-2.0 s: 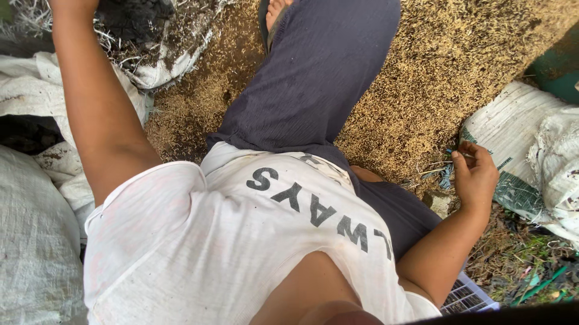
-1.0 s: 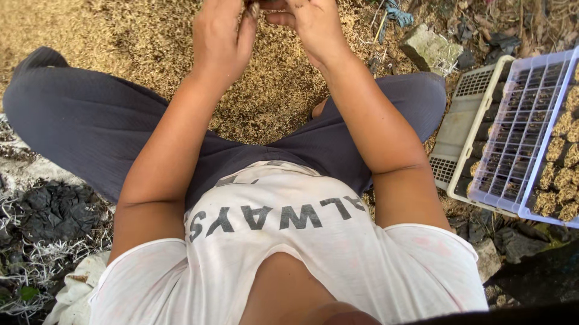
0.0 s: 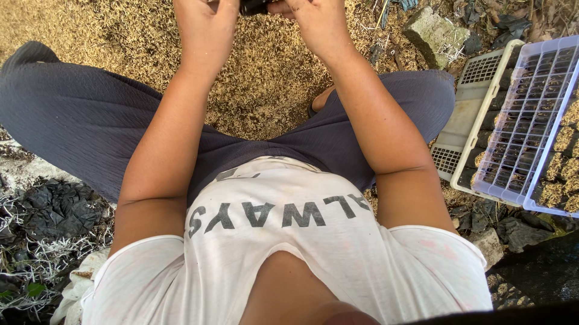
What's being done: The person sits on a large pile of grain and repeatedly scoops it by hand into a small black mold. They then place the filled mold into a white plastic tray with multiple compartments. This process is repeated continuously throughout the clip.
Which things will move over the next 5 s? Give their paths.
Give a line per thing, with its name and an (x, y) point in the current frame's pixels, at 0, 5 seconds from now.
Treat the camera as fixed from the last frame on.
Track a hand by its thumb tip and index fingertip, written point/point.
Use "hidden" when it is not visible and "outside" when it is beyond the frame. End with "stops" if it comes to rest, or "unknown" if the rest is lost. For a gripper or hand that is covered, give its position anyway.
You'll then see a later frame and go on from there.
right hand: outside (244, 138)/(225, 136)

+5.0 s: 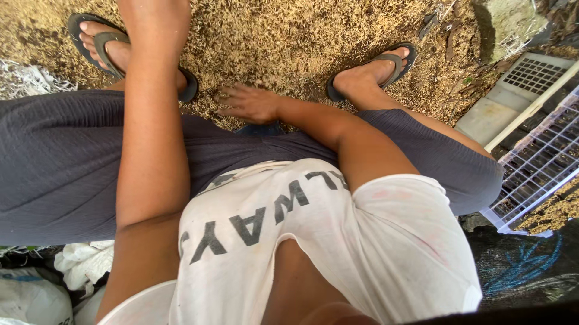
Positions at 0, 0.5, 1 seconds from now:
right hand: (233, 111)/(211, 104) (234, 55)/(247, 56) (242, 73)/(237, 68)

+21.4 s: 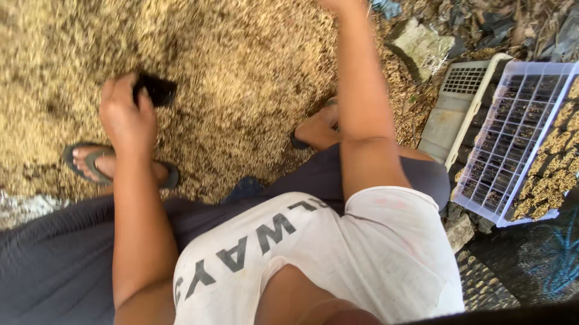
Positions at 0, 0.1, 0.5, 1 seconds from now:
small black plastic mold bag: (156, 89) (162, 89) (181, 84) (184, 87)
left hand: (140, 94)/(135, 78) (147, 93)/(141, 78) (166, 85)/(164, 72) (170, 87)/(166, 72)
right hand: (246, 11)/(255, 2) outside outside outside

